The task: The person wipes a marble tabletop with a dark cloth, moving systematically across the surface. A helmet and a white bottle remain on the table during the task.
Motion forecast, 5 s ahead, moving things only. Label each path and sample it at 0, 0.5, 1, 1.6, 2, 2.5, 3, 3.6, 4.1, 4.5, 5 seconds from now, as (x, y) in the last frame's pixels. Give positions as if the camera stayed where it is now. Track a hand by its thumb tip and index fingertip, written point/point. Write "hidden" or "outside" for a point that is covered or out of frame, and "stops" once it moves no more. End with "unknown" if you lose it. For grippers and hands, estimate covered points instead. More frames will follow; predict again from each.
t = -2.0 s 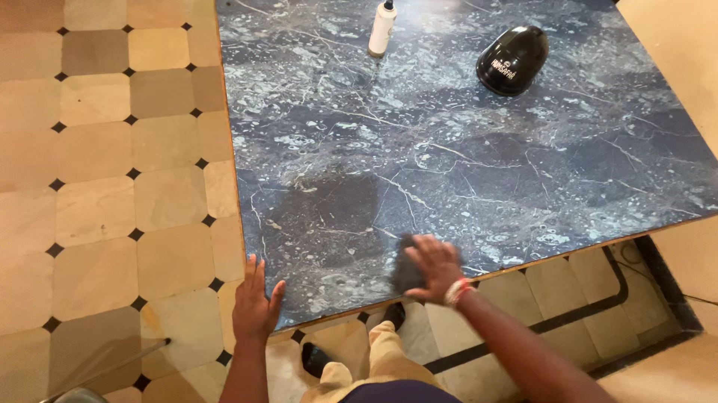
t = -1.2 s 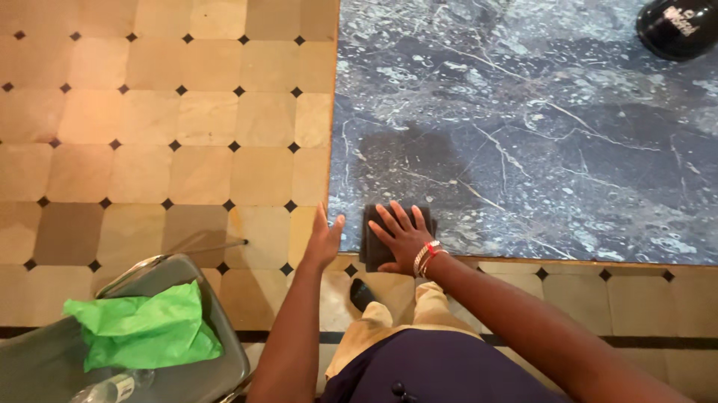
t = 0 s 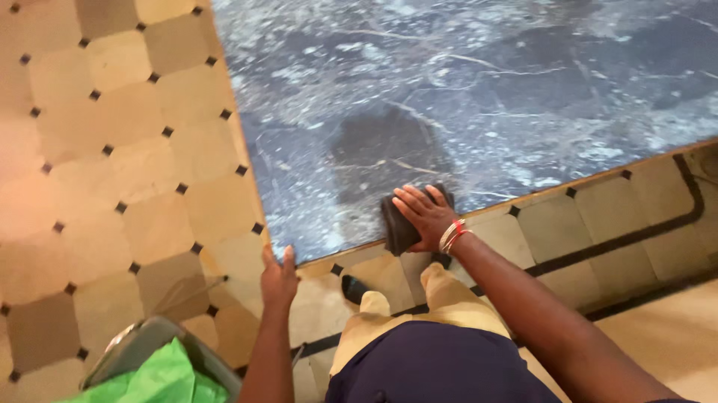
dark gray cloth: (413, 219) (539, 155) (516, 155) (496, 179) (507, 153) (496, 182) (451, 156) (465, 154) (463, 156) (462, 155) (450, 153)
left hand: (291, 250)/(274, 245) (329, 232)/(334, 220) (439, 184)/(443, 169) (498, 166)/(495, 149) (535, 194)/(533, 176) (449, 156)/(440, 148) (390, 172)/(381, 170) (470, 171)/(465, 164) (468, 158)/(460, 158) (467, 157)/(458, 158) (457, 144)/(444, 134)
right hand: (408, 249)/(396, 197) (513, 165)/(550, 124) (493, 167)/(517, 122) (509, 211)/(518, 195) (540, 178)/(526, 173) (536, 199)/(534, 193) (502, 164)/(515, 144) (480, 192)/(490, 176) (482, 188)/(488, 179) (477, 189)/(482, 183) (482, 189)/(494, 163)

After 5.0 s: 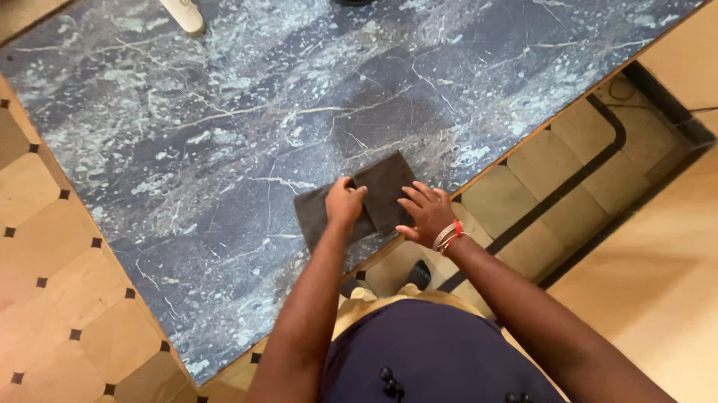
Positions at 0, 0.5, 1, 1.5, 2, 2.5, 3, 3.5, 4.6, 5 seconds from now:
dark gray cloth: (359, 201) (362, 200) (396, 189) (382, 192) (373, 195) (374, 196) (389, 179) (373, 193) (292, 235) (248, 282)
left hand: (364, 189)/(351, 181) (383, 177)/(371, 165) (392, 209)/(384, 181) (400, 219)/(379, 177) (396, 219)/(373, 176) (400, 203)/(381, 167) (394, 205)/(380, 175) (353, 186)/(355, 188) (316, 237)/(294, 210) (265, 276)/(231, 264)
right hand: (399, 229)/(401, 200) (385, 239)/(401, 192) (479, 163)/(481, 163) (432, 176)/(435, 164) (401, 207)/(399, 195) (429, 184)/(439, 171) (433, 159)/(442, 153) (379, 233)/(376, 212) (434, 204)/(444, 164) (444, 197)/(454, 156)

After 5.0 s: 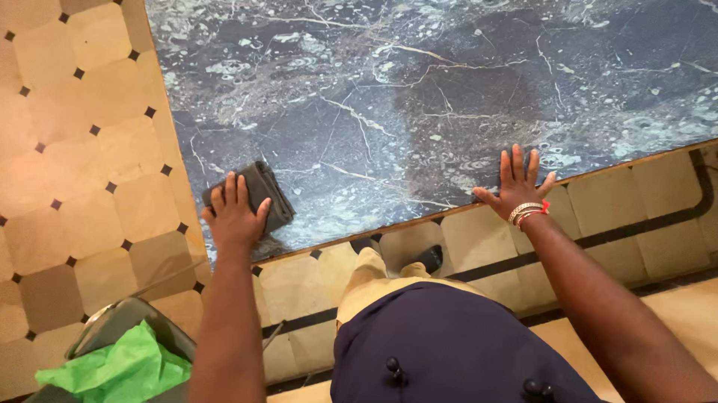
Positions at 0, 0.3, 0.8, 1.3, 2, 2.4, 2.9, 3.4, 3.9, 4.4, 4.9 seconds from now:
dark gray cloth: (250, 201) (317, 202) (360, 210) (215, 252) (254, 229) (348, 214) (392, 205) (466, 189) (565, 161) (608, 138) (621, 138)
left hand: (268, 202)/(240, 178) (340, 206)/(311, 177) (381, 216)/(361, 182) (231, 250)/(199, 232) (276, 233)/(254, 203) (369, 224)/(355, 187) (413, 228)/(402, 184) (490, 217)/(484, 169) (580, 192)/(596, 149) (629, 165)/(639, 126) (624, 176)/(642, 130)
right hand: (474, 193)/(505, 152) (475, 194)/(503, 155) (477, 203)/(498, 160) (462, 207)/(486, 163) (421, 208)/(464, 180) (410, 228)/(431, 181) (431, 220)/(431, 175) (498, 249)/(540, 209) (529, 228)/(549, 209) (565, 190)/(608, 177) (587, 209)/(618, 171)

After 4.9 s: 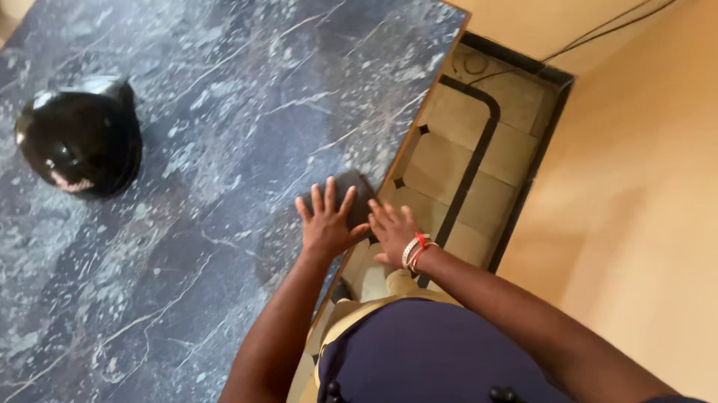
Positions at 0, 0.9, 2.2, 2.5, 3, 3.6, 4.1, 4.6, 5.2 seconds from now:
dark gray cloth: (340, 205) (413, 78) outside outside outside outside (444, 13) (388, 27) (418, 39)
left hand: (367, 228)/(349, 187) (441, 88)/(404, 58) (519, 4)/outside outside outside outside (477, 46)/(452, 71) (433, 107)/(400, 139) (453, 79)/(413, 102)
right hand: (376, 258)/(370, 214) (496, 181)/(497, 152) (520, 11)/outside outside outside outside (493, 20)/(452, 35) (423, 64)/(377, 57) (459, 45)/(410, 66)

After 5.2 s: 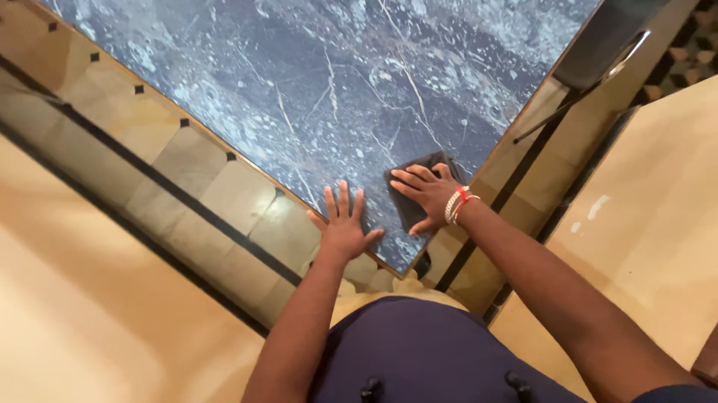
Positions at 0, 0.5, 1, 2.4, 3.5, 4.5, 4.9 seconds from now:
dark gray cloth: (425, 191) (460, 201) (474, 190) (455, 178) (399, 49) stops
glossy black helmet: outside outside outside outside outside (498, 68) (486, 149)
left hand: (383, 233)/(359, 190) (387, 211)/(379, 175) (395, 239)/(380, 199) (279, 142)/(255, 90) (309, 66)/(282, 4) (263, 85)/(237, 13) (261, 85)/(257, 16)
right hand: (415, 236)/(395, 184) (429, 239)/(438, 182) (445, 221)/(462, 168) (414, 170)/(448, 141) outside (460, 39)/(507, 10) (407, 38)/(445, 16)

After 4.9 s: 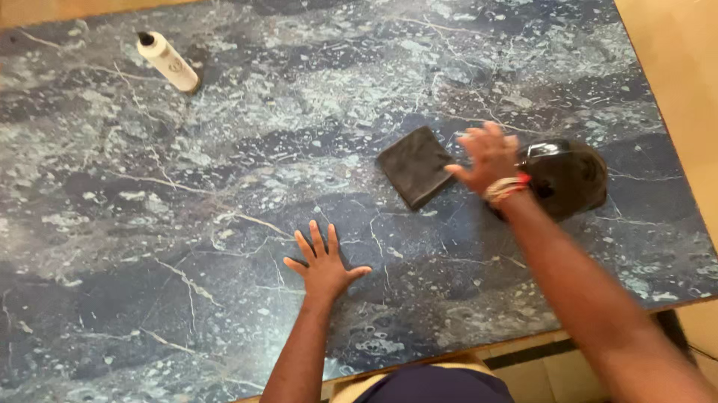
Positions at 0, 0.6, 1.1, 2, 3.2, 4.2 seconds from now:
dark gray cloth: (417, 167) (474, 99) (343, 145) (338, 223) (416, 333) (407, 306)
left hand: (369, 273)/(329, 228) (296, 226)/(266, 212) (293, 227)/(265, 214) (278, 232)/(271, 222) (421, 353)/(420, 349) (367, 317)/(366, 306)
right hand: (449, 170)/(462, 139) (435, 93)/(468, 72) (328, 164)/(319, 137) (319, 254)/(310, 219) (416, 317)/(414, 307) (370, 363)/(371, 347)

